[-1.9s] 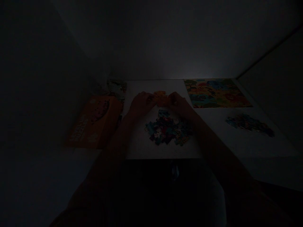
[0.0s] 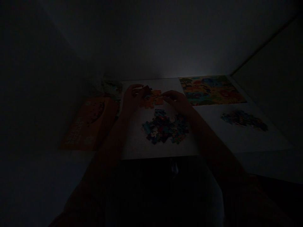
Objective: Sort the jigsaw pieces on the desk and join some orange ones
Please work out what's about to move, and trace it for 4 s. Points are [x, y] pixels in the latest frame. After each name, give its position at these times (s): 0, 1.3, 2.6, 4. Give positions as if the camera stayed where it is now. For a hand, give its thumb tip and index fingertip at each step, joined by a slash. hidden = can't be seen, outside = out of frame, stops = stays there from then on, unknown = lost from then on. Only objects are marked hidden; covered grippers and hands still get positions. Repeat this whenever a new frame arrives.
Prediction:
orange jigsaw piece: [146, 91] [145, 98] [157, 97] hidden
left hand: [145, 89]/[141, 86] [151, 107]/[146, 99] [157, 103]/[156, 94] [146, 102]/[143, 96]
right hand: [161, 98]/[161, 97] [167, 90]/[168, 95] [164, 96]/[164, 100] unknown

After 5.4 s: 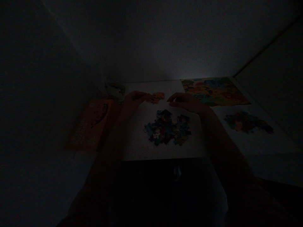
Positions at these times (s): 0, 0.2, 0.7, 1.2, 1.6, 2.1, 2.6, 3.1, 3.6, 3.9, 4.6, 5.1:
orange jigsaw piece: [160, 96] [160, 96] [161, 96] [165, 96] [166, 97] [167, 96] [163, 99] [206, 93] [257, 125] hidden hidden hidden
dark patterned jigsaw piece: hidden hidden [147, 99] [146, 99] [148, 97] [160, 98] [158, 99] hidden hidden hidden hidden hidden
orange jigsaw piece: hidden hidden hidden [157, 99] [157, 99] [157, 99] [157, 99] [157, 99] [157, 99] [157, 99] [157, 98] [185, 107]
left hand: [147, 97]/[145, 96] [153, 108]/[152, 106] [151, 106]/[152, 98] [147, 102]/[148, 98] [147, 102]/[148, 94] [156, 103]/[156, 96] [157, 103]/[153, 97] [151, 105]/[150, 98] [146, 96]/[147, 100] [145, 94]/[145, 99] [153, 104]/[150, 107] [154, 106]/[151, 101]
right hand: [167, 105]/[167, 104] [167, 96]/[168, 99] [161, 103]/[159, 95] [164, 93]/[163, 96] [162, 101]/[163, 102] [162, 96]/[161, 99] [161, 100]/[162, 101] [201, 94]/[202, 97] [255, 121]/[267, 130] [198, 107]/[201, 108] [156, 101]/[160, 97] [183, 108]/[181, 108]

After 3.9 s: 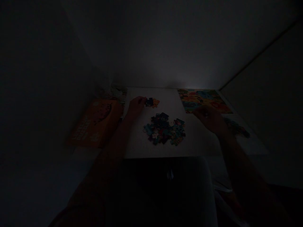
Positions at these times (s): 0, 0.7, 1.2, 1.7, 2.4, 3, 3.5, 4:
large heap of colourful jigsaw pieces: [160, 129] [160, 129] [160, 129] [160, 129] [151, 110] [150, 107] stops
small cluster of greenish jigsaw pieces: [178, 132] [178, 132] [178, 132] [178, 132] [178, 132] [174, 124] [170, 114] hidden
orange jigsaw piece: [155, 103] [156, 102] [182, 111] hidden hidden hidden hidden hidden
orange and dark jigsaw piece: [149, 102] [150, 106] [151, 108] [149, 109] hidden hidden hidden hidden
left hand: [146, 98]/[145, 102] [153, 107]/[149, 110] [152, 109]/[150, 105] [144, 100]/[145, 98] [168, 121]/[162, 107] [174, 128]/[173, 117] [177, 126]/[177, 116] [163, 131]/[163, 117]
right hand: [191, 112]/[194, 113] [155, 105]/[159, 102] [179, 113]/[177, 113] [197, 128]/[197, 127] [195, 125]/[193, 126] stops

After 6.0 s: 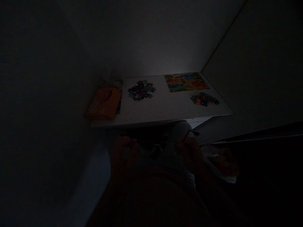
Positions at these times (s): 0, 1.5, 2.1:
dark-framed eyeglasses: [158, 148] [153, 143] [152, 137]
left hand: [133, 145]/[130, 145] [148, 148]/[147, 146] [156, 158]/[156, 143]
right hand: [176, 143]/[176, 146] [169, 147]/[169, 153] [169, 144]/[169, 150]

